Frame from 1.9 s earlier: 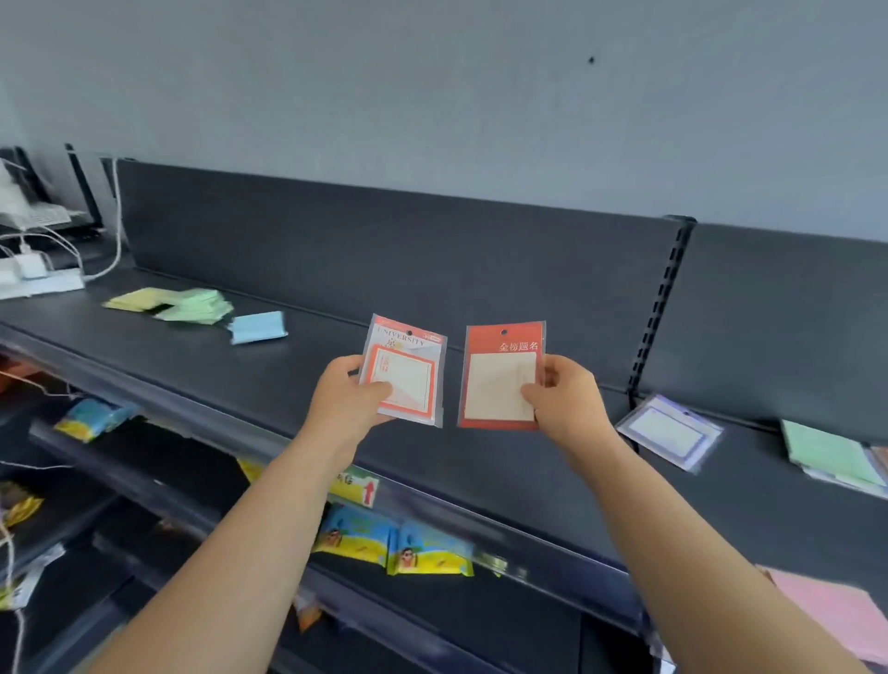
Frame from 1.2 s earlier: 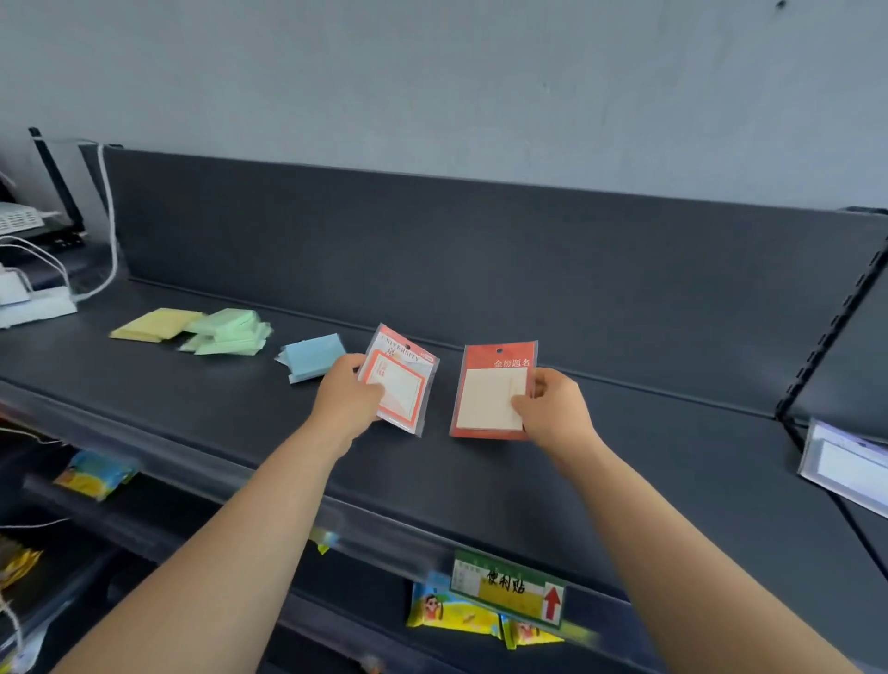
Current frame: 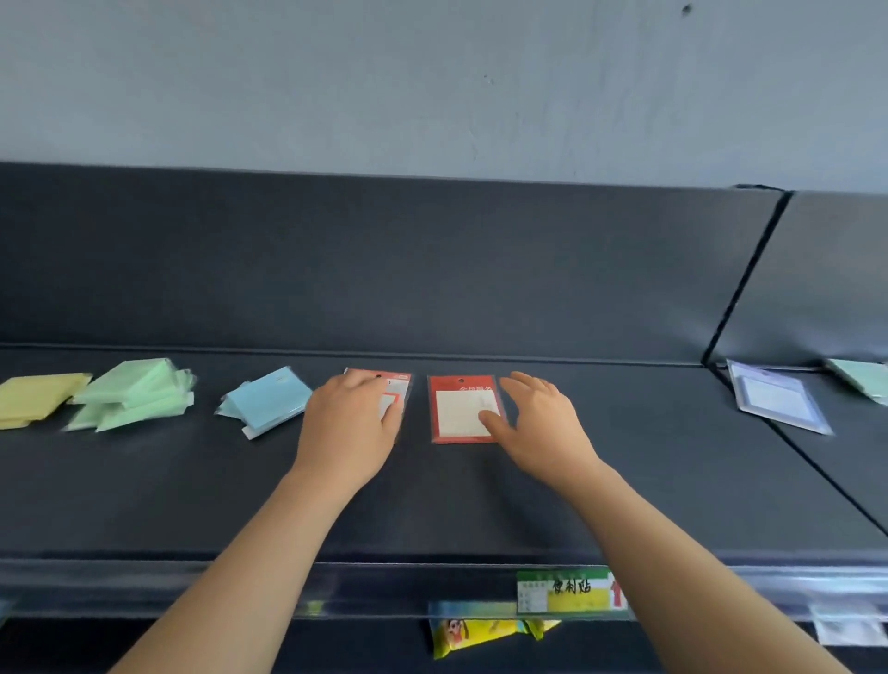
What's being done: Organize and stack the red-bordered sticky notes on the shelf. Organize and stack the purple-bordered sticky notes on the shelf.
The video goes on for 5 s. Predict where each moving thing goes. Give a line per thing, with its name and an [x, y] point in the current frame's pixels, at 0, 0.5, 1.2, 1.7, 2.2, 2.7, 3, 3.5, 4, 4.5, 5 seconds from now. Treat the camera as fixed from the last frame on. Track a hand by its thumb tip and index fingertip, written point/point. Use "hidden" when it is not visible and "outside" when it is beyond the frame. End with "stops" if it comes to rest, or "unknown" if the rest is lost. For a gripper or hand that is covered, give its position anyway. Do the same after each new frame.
orange-red bordered sticky note pack: [388, 393] [364, 403] stops
square green sticky note pad: [863, 378] [863, 378] [863, 378] [863, 378] [868, 382] [828, 356] [809, 364] [859, 343] [822, 382] [683, 426] [377, 516]
orange-red bordered sticky note pack: hidden outside outside outside outside outside outside outside [879, 356] [721, 376] [497, 430]
left hand: [394, 394]/[387, 384] [630, 403]/[614, 378] outside/[876, 408] outside/[876, 370] outside/[864, 388] [834, 351]/[830, 360] [816, 366]/[815, 361] [857, 354]/[864, 332] [819, 384]/[796, 346] [663, 430]/[666, 413] [334, 523]/[331, 508]
right hand: [484, 408]/[502, 387] [703, 434]/[711, 405] outside outside outside outside outside outside outside [758, 359]/[736, 350] [538, 400]/[521, 398]

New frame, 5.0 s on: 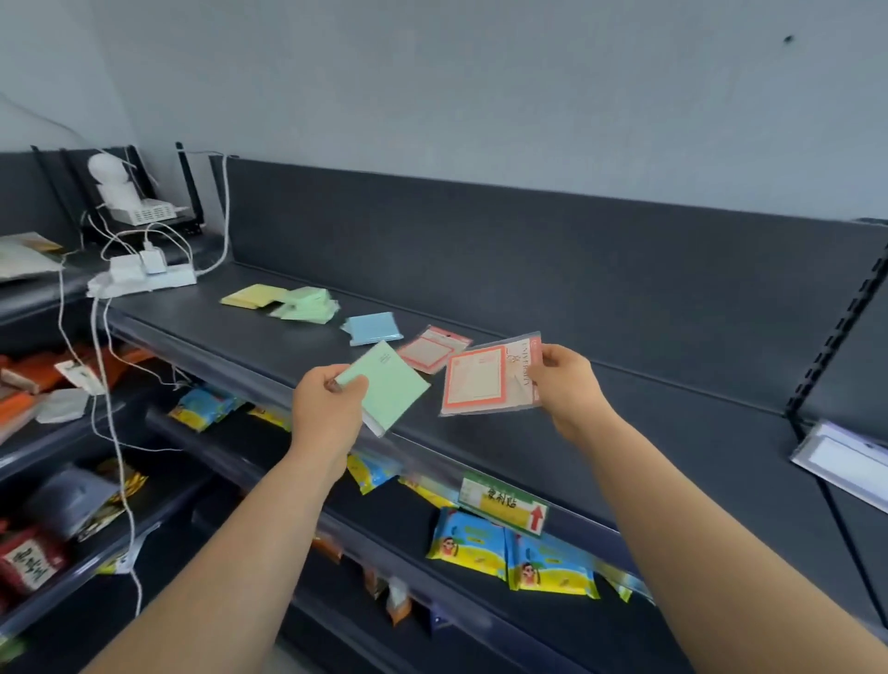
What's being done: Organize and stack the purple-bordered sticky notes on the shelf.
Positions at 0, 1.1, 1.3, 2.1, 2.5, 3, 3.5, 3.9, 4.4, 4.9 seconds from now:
square green sticky note pad: [382, 386] [349, 305] [318, 284] [316, 290] stops
orange-red bordered sticky note pack: [491, 375] [432, 355] stops
left hand: [357, 378]/[357, 369] [332, 289]/[323, 288] [302, 268]/[296, 266] [323, 264]/[328, 260] [393, 304]/[403, 295] [592, 393]/[599, 374] [796, 480]/[779, 459] [871, 467]/[828, 454] outside/[819, 451] [860, 478]/[820, 450]
right hand: [534, 365]/[515, 356] [442, 317]/[442, 313] [407, 300]/[411, 295] [388, 296]/[399, 295] [440, 325]/[447, 336] [669, 440]/[696, 422] outside outside outside outside

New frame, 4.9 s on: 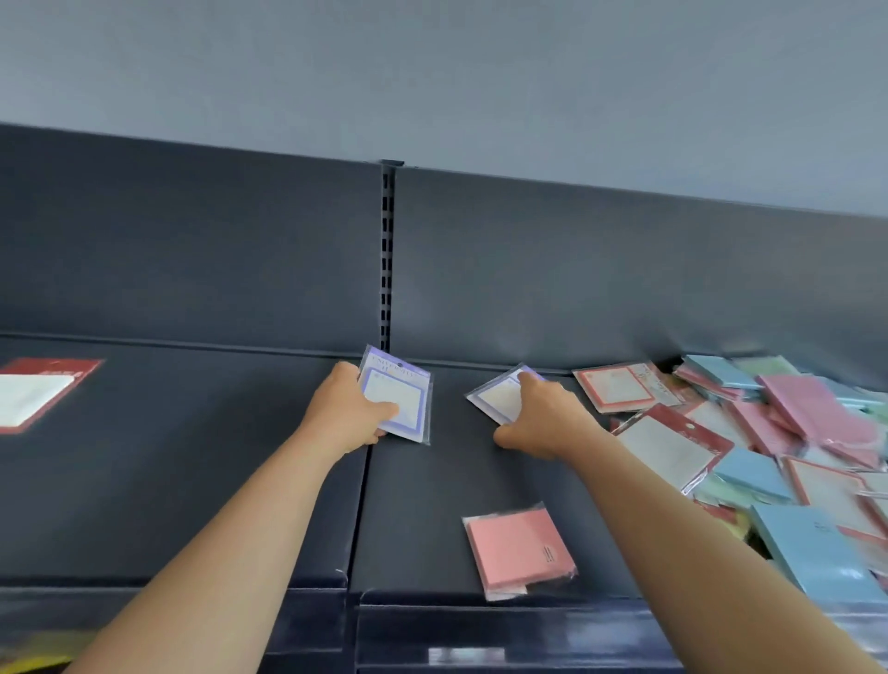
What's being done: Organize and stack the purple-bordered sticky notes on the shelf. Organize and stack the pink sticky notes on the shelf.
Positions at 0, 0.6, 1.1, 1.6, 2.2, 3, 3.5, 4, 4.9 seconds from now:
purple-bordered sticky note pack: [394, 395] [402, 409] [386, 373] [157, 367] [99, 397] [70, 404] stops
purple-bordered sticky note pack: [504, 396] [471, 404] [433, 394] [271, 365] [170, 396] [145, 402] [128, 406] stops
pink sticky note pad: [519, 549] [519, 549] [519, 549] [519, 549] [519, 549] [519, 549] [519, 549] [534, 485] [475, 450]
dark red bordered sticky note pack: [669, 449] [669, 449] [669, 449] [669, 449] [669, 449] [669, 449] [669, 449] [644, 444] [524, 464]
left hand: [393, 406]/[370, 388] [375, 415]/[388, 409] [398, 404]/[385, 377] [128, 382]/[157, 356] [80, 403]/[80, 397] [139, 374]/[155, 349] [456, 485]/[439, 433] [534, 496]/[503, 472] [480, 454]/[462, 434]
right hand: [505, 431]/[524, 402] [476, 433]/[487, 386] [431, 424]/[454, 364] [303, 370]/[309, 339] [178, 405]/[213, 377] [237, 402]/[278, 381] [514, 446]/[539, 412] [640, 480]/[662, 456] [555, 485]/[543, 441]

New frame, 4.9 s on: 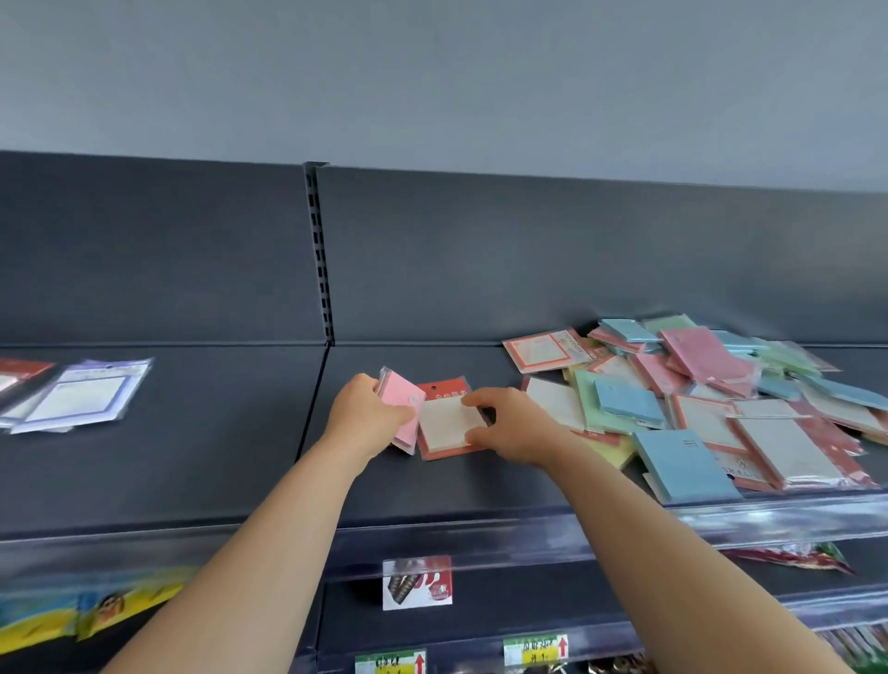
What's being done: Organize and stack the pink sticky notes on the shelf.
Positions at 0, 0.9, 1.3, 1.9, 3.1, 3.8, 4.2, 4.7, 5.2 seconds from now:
pink sticky note pad: [401, 407] [295, 400] [152, 386] outside outside outside outside outside [186, 373]
dark red bordered sticky note pack: [448, 418] [373, 392] [256, 361] [26, 374] outside hidden hidden hidden outside
left hand: [406, 411]/[392, 396] [289, 407]/[282, 388] [129, 394]/[130, 369] outside outside outside outside outside [40, 412]/[67, 368]
right hand: [471, 431]/[464, 397] [402, 394]/[393, 381] [280, 357]/[278, 343] [54, 366]/[54, 350] outside outside outside outside [142, 370]/[171, 350]

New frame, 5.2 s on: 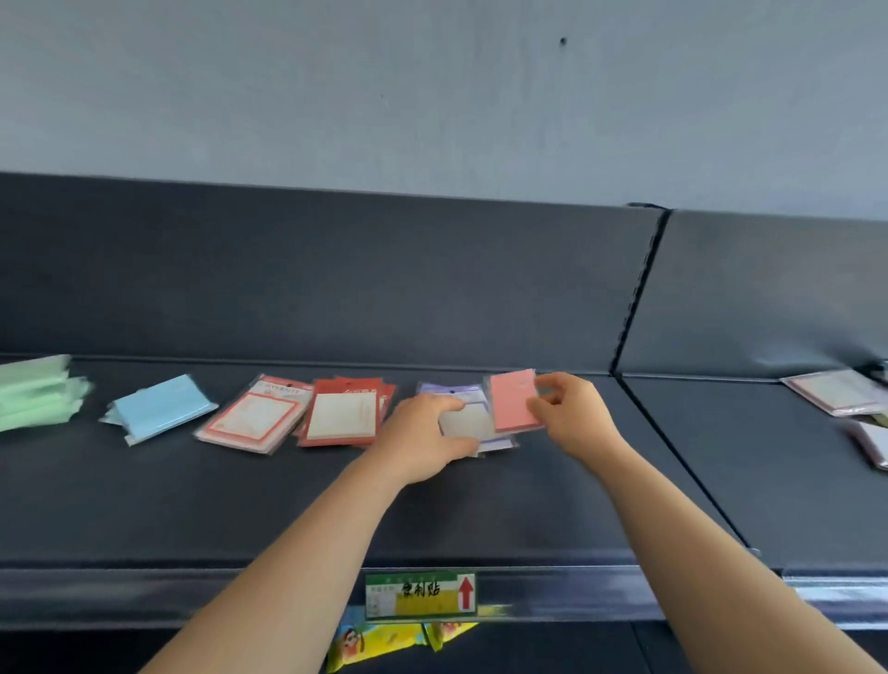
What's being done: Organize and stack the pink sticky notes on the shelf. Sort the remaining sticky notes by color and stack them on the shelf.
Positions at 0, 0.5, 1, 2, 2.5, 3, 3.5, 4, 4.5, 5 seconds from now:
pink sticky note pad: [513, 400] [536, 422] stops
small blue sticky note pad: hidden hidden outside outside outside outside [832, 428] [600, 445] [389, 458] [232, 443]
square blue sticky note pad: hidden hidden outside outside outside outside [859, 420] [631, 425] [436, 428] [314, 415]
left hand: [477, 439]/[461, 396] [474, 431]/[464, 399] [621, 401]/[610, 376] outside outside outside [823, 437]/[802, 404] [585, 445]/[557, 407] [383, 463]/[382, 427] [211, 449]/[199, 427]
right hand: [533, 401]/[536, 381] [562, 416]/[568, 427] [674, 414]/[678, 413] outside outside outside [840, 408]/[821, 392] [634, 409]/[614, 395] [456, 425]/[453, 397] [346, 410]/[339, 385]

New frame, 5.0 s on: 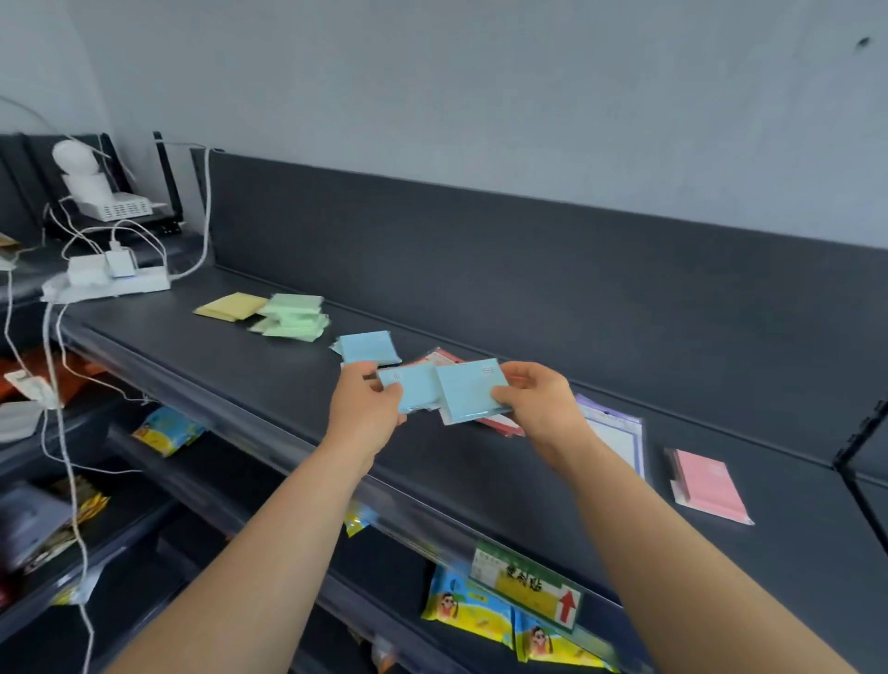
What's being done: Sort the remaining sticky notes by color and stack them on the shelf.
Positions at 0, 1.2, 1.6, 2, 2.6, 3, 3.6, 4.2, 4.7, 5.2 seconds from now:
square blue sticky note pad: [472, 389] [352, 333] [352, 333] [352, 333] hidden hidden hidden hidden hidden hidden
left hand: [392, 388]/[390, 369] [349, 316]/[348, 301] [403, 327]/[412, 311] [534, 391]/[537, 385] outside outside outside outside outside outside
right hand: [499, 395]/[498, 372] [395, 325]/[412, 304] [452, 350]/[465, 348] [597, 434]/[605, 435] outside outside outside outside outside outside

